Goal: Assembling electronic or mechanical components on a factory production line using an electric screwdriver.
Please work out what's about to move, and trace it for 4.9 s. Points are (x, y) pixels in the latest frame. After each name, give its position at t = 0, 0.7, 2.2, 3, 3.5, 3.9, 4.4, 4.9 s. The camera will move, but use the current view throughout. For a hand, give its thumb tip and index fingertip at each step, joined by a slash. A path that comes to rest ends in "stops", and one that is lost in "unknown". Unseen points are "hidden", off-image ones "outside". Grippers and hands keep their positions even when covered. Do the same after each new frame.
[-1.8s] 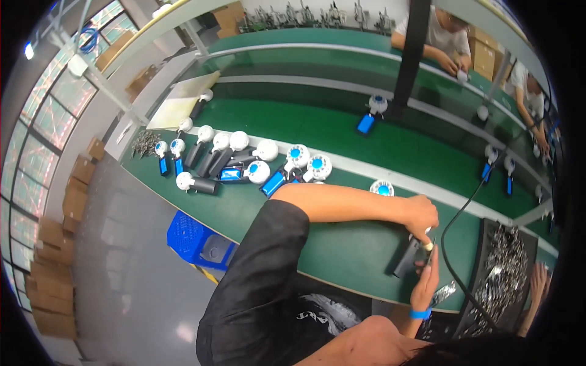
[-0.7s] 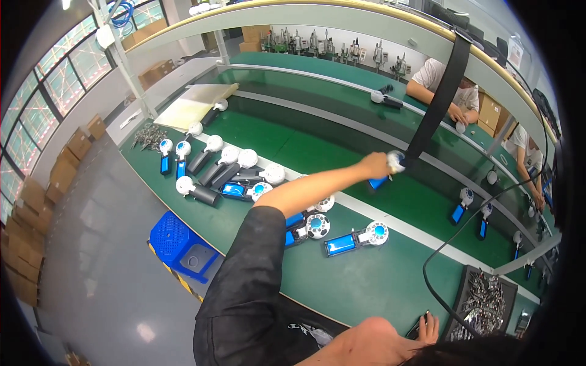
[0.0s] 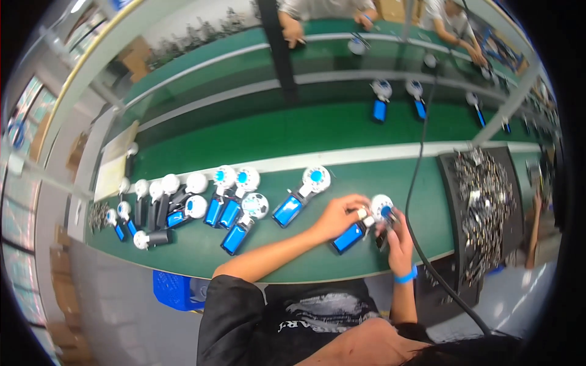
white and black handheld fan: (363, 224) (357, 213) (353, 227) (372, 188) (291, 52) stops
white and black handheld fan: (380, 101) (380, 101) (380, 101) (380, 101) (279, 106) (340, 157) (415, 213) (407, 206)
small black circuit board: (385, 233) (372, 222) (365, 231) hidden hidden hidden hidden hidden
small black circuit board: hidden hidden hidden hidden hidden (434, 227) (380, 221) (377, 221)
left hand: (365, 215)/(371, 207) (353, 219)/(360, 213) (358, 228)/(362, 223) (384, 167)/(372, 163) (283, 104)/(273, 104) (328, 145)/(328, 135) (357, 215)/(363, 211) (362, 222)/(366, 216)
right hand: (389, 230)/(393, 209) (371, 235)/(375, 212) (369, 244)/(368, 223) (468, 232)/(473, 213) (473, 241)/(480, 222) (437, 234)/(437, 212) (384, 232)/(381, 216) (381, 229)/(375, 213)

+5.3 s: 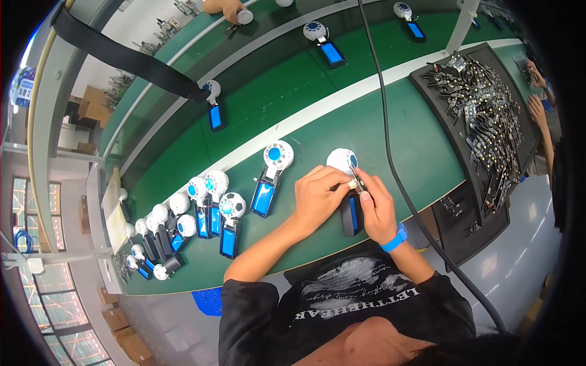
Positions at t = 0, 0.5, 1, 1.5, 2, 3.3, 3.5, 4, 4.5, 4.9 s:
white and black handheld fan: (347, 190) (339, 192) (339, 223) (135, 61) (135, 61) hidden hidden hidden hidden hidden
white and black handheld fan: (214, 105) (214, 105) (214, 105) (214, 105) (182, 131) (345, 176) (345, 177) (346, 178) (352, 183) (351, 191)
small black circuit board: (358, 182) (358, 183) (384, 171) hidden hidden hidden hidden hidden hidden hidden
small black circuit board: hidden hidden hidden hidden (478, 145) (374, 169) (374, 179) (370, 185) (368, 185) (359, 189)
left hand: (348, 185)/(348, 181) (350, 187)/(348, 185) (366, 166)/(362, 156) (188, 98)/(172, 105) (231, 126)/(216, 117) (337, 185)/(341, 176) (340, 186)/(342, 179) (333, 188)/(341, 181) (339, 183)/(343, 177) (346, 190)/(350, 184)
right hand: (364, 192)/(357, 171) (370, 194)/(362, 173) (393, 188)/(388, 161) (483, 167)/(489, 143) (484, 158)/(485, 150) (373, 180)/(372, 155) (375, 191)/(374, 165) (371, 200)/(369, 172) (368, 199)/(367, 171) (359, 200)/(357, 172)

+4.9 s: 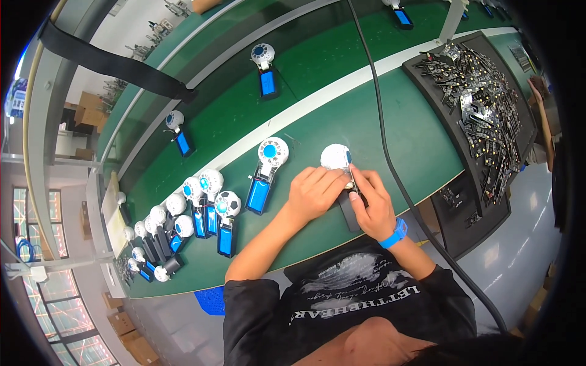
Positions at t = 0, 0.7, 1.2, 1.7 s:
white and black handheld fan: (342, 186) (344, 189) (345, 193) (362, 182)
left hand: (341, 184)/(345, 178) (344, 189)/(347, 182) (345, 193)/(348, 186) (369, 159)/(361, 144)
right hand: (354, 194)/(351, 166) (363, 194)/(357, 168) (362, 199)/(356, 173) (388, 168)/(377, 143)

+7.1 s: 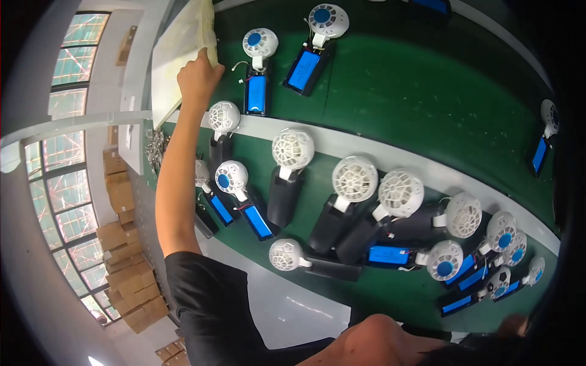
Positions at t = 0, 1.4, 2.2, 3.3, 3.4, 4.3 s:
bunch of three handheld fans: (286, 59) (286, 59) (237, 68) (117, 98) (117, 98) (182, 60)
pale yellow foam pad: (183, 57) (155, 101) (155, 98) (144, 85) (143, 93) (165, 80)
left hand: (220, 68)/(206, 54) (174, 107)/(159, 94) (178, 116)/(163, 99) (156, 95)/(144, 82) (156, 107)/(148, 95) (196, 92)/(183, 68)
right hand: (494, 345)/(497, 332) (171, 68)/(169, 63) (183, 75)/(185, 69) (153, 112)/(140, 108) (157, 118)/(145, 113) (269, 91)/(248, 70)

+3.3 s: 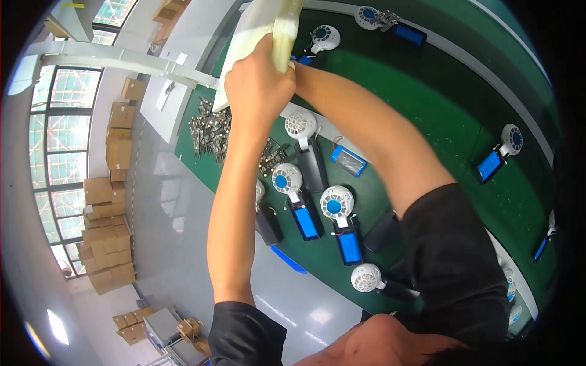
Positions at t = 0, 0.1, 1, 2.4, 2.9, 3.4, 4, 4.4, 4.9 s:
white and black handheld fan: (389, 26) (389, 26) (389, 26) (398, 52) (413, 99) (392, 317) (404, 334) (441, 345) (453, 326)
bunch of three handheld fans: (316, 46) (316, 46) (448, 103) (465, 151) (458, 175) (468, 163) (519, 223) hidden (497, 329)
pale yellow foam pad: (258, 44) (252, 51) (273, 50) (280, 49) stops
left hand: (285, 66)/(271, 41) (276, 79)/(267, 58) (314, 82)/(312, 50) (407, 75)/(381, 44) (400, 108)/(365, 79) (386, 284)/(365, 270) (392, 283)/(374, 269) (421, 296)/(417, 287) (431, 279)/(420, 265)
right hand: (224, 77)/(210, 66) (224, 85)/(211, 74) (384, 117)/(374, 88) (443, 133)/(436, 108) (442, 173)/(412, 119) (447, 155)/(429, 99) (506, 204)/(513, 146) unknown

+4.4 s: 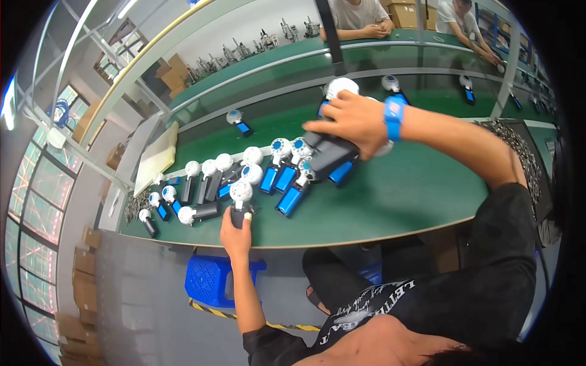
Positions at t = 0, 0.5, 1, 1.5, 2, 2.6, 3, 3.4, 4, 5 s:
white and black handheld fan: (240, 201) (249, 194) (254, 199) stops
white and black handheld fan: (239, 123) (239, 123) (218, 129) (204, 134) (348, 138) (444, 194) (440, 183) (439, 192) (437, 191) (331, 88)
bunch of three handheld fans: (339, 133) (380, 174) (391, 169) stops
small black circuit board: hidden hidden hidden hidden (487, 128) (458, 194) (447, 184) (448, 188) (445, 191) hidden
left hand: (246, 217)/(229, 207) (245, 203)/(230, 200) (226, 163)/(211, 156) (222, 134)/(211, 136) (341, 186)/(330, 151) (440, 193)/(436, 177) (438, 185)/(440, 179) (437, 191)/(441, 185) (437, 192)/(439, 189) (350, 75)/(350, 87)
right hand: (364, 151)/(309, 126) (393, 188)/(362, 179) (472, 142)/(463, 120) (505, 147)/(497, 123) (491, 133)/(488, 126) (453, 200)/(457, 186) (448, 193)/(449, 174) (448, 198)/(449, 179) (448, 200)/(445, 179) (470, 200)/(468, 192)

